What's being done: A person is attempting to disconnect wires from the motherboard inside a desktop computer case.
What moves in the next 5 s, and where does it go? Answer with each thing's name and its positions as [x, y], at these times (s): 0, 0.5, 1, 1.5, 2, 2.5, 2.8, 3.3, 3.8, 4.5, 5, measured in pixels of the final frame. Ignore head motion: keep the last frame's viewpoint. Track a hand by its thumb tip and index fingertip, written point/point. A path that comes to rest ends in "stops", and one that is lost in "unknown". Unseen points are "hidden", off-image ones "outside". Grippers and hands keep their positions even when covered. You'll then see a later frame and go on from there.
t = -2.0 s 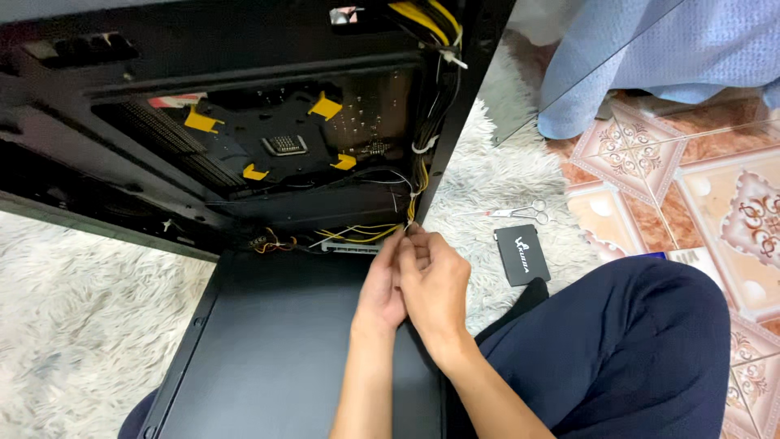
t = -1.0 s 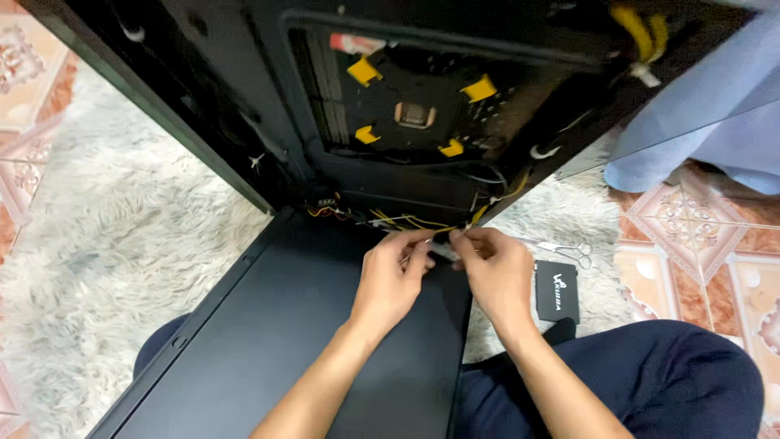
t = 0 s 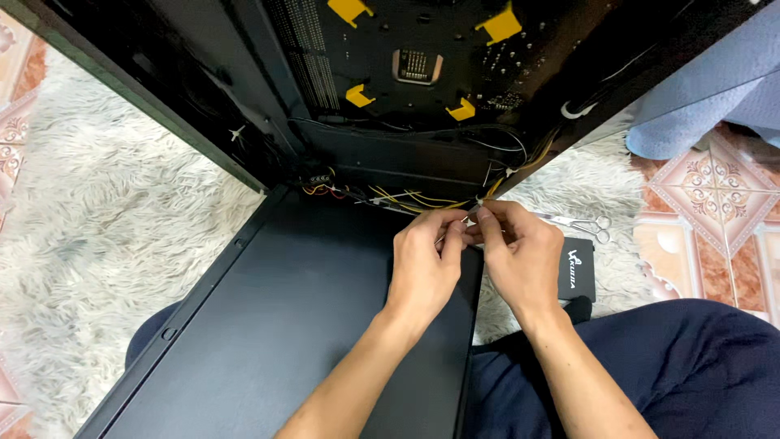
small thin metal tool: [461, 224] [464, 220] [467, 219] [469, 219] [482, 221] [478, 219] [480, 219] [475, 221] [477, 220] hidden hidden
left hand: [454, 223]/[466, 214] [458, 220]/[469, 212] [460, 218]/[470, 212] [461, 221]/[473, 214] [474, 228]/[484, 216] [471, 227]/[481, 216] [470, 231]/[484, 215] [470, 226]/[484, 218] [473, 222]/[490, 215] [490, 229]/[492, 217] [500, 232]/[497, 221]

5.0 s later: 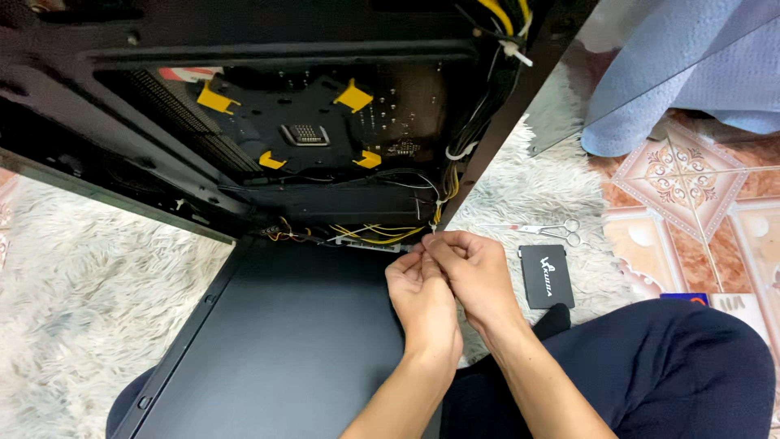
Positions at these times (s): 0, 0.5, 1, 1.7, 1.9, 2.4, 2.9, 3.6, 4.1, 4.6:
small thin metal tool: hidden hidden hidden hidden [416, 285] [466, 275] [437, 271] [406, 265] [413, 256] [418, 252]
left hand: [449, 253]/[448, 241] [457, 253]/[453, 241] [454, 258]/[444, 245] [431, 263]/[420, 247] [419, 263]/[416, 246] [425, 237]/[438, 234] [423, 233]/[433, 232] [434, 237]/[446, 230] [442, 247]/[446, 233] [443, 251]/[446, 233]
right hand: [429, 244]/[422, 240] [432, 231]/[425, 235] [427, 239]/[418, 237] [427, 245]/[418, 239] [423, 257]/[420, 254] [465, 284]/[456, 264] [435, 271]/[438, 257] [395, 257]/[401, 261] [408, 254]/[410, 262] [412, 255]/[415, 258]

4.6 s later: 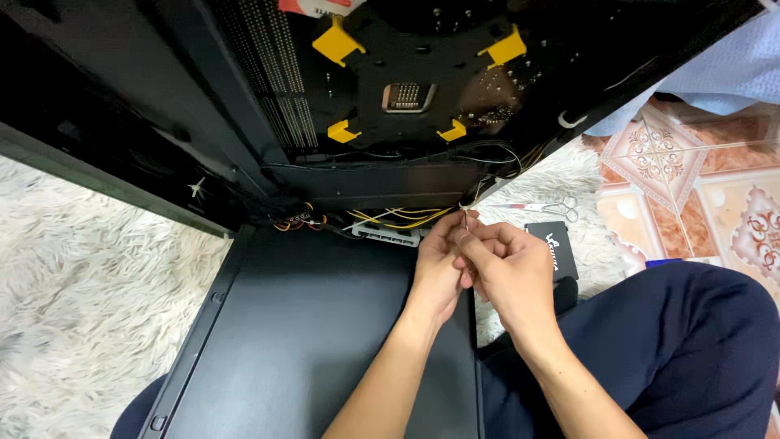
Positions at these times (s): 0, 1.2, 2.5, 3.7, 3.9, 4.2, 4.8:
black computer side panel: [312, 341] [312, 341] [312, 341] [312, 341] [312, 341] [312, 341] [323, 396]
small thin metal tool: [466, 234] [448, 256] [466, 252] [445, 255] [439, 254] [434, 254] [466, 325]
left hand: [473, 233]/[475, 215] [459, 224]/[470, 218] [466, 208]/[481, 209] [458, 209]/[471, 223] [460, 209]/[466, 222] [452, 208]/[461, 224] [171, 412]/[148, 419]
right hand: [461, 238]/[461, 241] [454, 225]/[450, 227] [464, 225]/[459, 221] [454, 234]/[448, 231] [452, 232]/[447, 229] [454, 234]/[446, 229] [471, 337]/[459, 338]

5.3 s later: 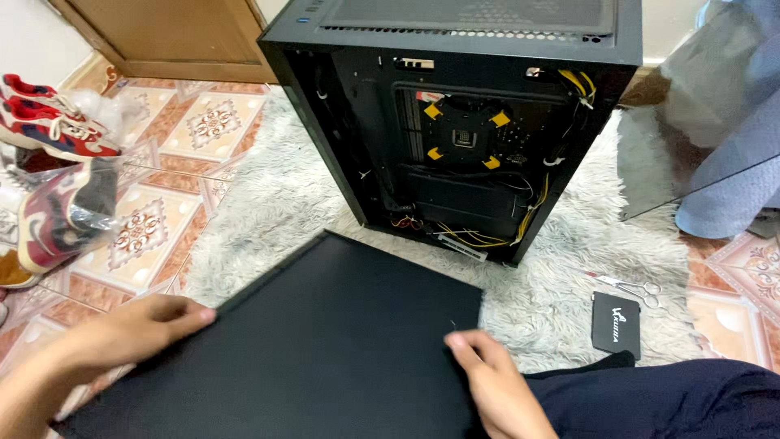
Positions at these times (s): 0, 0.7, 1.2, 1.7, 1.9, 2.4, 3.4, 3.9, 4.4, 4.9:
black computer side panel: [311, 360] [249, 332] [309, 259] stops
small thin metal tool: [453, 327] hidden hidden [489, 265] [469, 254] [484, 240] [495, 240] stops
left hand: [214, 315]/[209, 344] [170, 300]/[163, 295] [515, 379]/[530, 377] [489, 269]/[489, 260] [466, 260]/[469, 256] [480, 243]/[485, 238] [488, 246]/[494, 239] stops
right hand: [452, 340]/[443, 342] [474, 325]/[467, 332] [503, 266]/[503, 269] [497, 261]/[499, 266] [485, 242]/[505, 243] [508, 239]/[507, 233] [511, 237]/[508, 232] stops

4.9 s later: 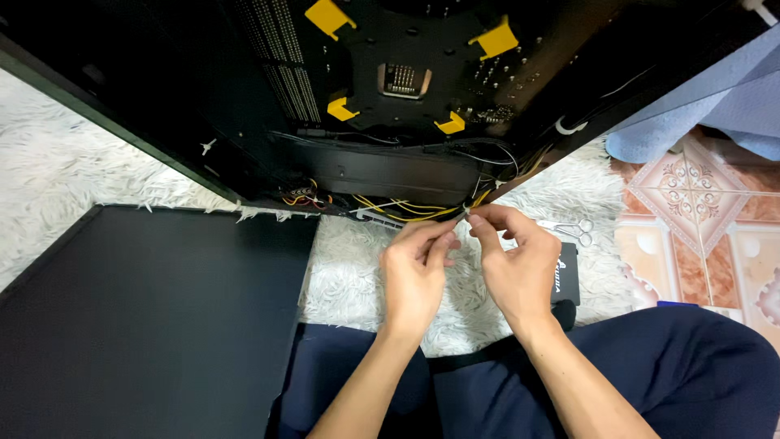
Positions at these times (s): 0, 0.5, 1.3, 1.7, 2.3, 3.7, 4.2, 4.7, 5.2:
small thin metal tool: [456, 222] [459, 225] [472, 232] [471, 229] hidden [491, 252] [492, 234] [487, 239] [482, 245]
left hand: [449, 233]/[456, 221] [449, 238]/[459, 223] [479, 239]/[478, 224] [477, 241]/[475, 227] [460, 235]/[463, 221] [490, 227]/[483, 222] [475, 214]/[477, 211] [476, 212]/[482, 216] [475, 215]/[478, 221]
right hand: [476, 219]/[472, 214] [477, 218]/[472, 214] [477, 221]/[476, 212] [472, 210]/[468, 215] [467, 213]/[463, 215] [487, 272]/[501, 249] [501, 252]/[493, 245] [481, 265]/[474, 260] [481, 262]/[477, 264]

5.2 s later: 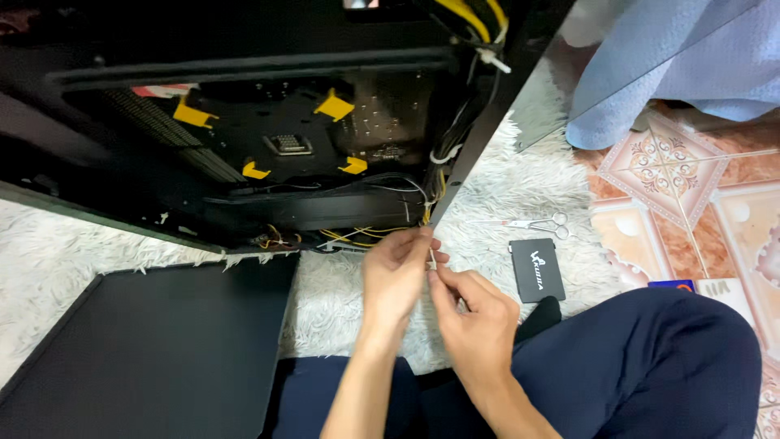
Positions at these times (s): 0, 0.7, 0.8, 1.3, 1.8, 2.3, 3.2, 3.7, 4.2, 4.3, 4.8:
small thin metal tool: [433, 260] hidden hidden hidden hidden [428, 257] [483, 258] [448, 229] [439, 233] stops
left hand: [428, 231]/[433, 236] [427, 229]/[436, 232] [428, 229]/[434, 238] [424, 230]/[429, 237] [433, 230]/[433, 233] [432, 231]/[435, 235] [418, 236]/[415, 229] [410, 233]/[400, 229] [410, 233]/[406, 229] [410, 233]/[407, 229] [405, 236]/[398, 231]
right hand: [435, 276]/[432, 279] [432, 294]/[423, 276] [431, 299]/[419, 283] [396, 284]/[400, 269] [393, 279]/[403, 263] [426, 276]/[424, 268] [489, 259]/[500, 273] [444, 238]/[436, 235] [434, 237]/[426, 236] [431, 236]/[423, 237] [420, 231]/[419, 240]

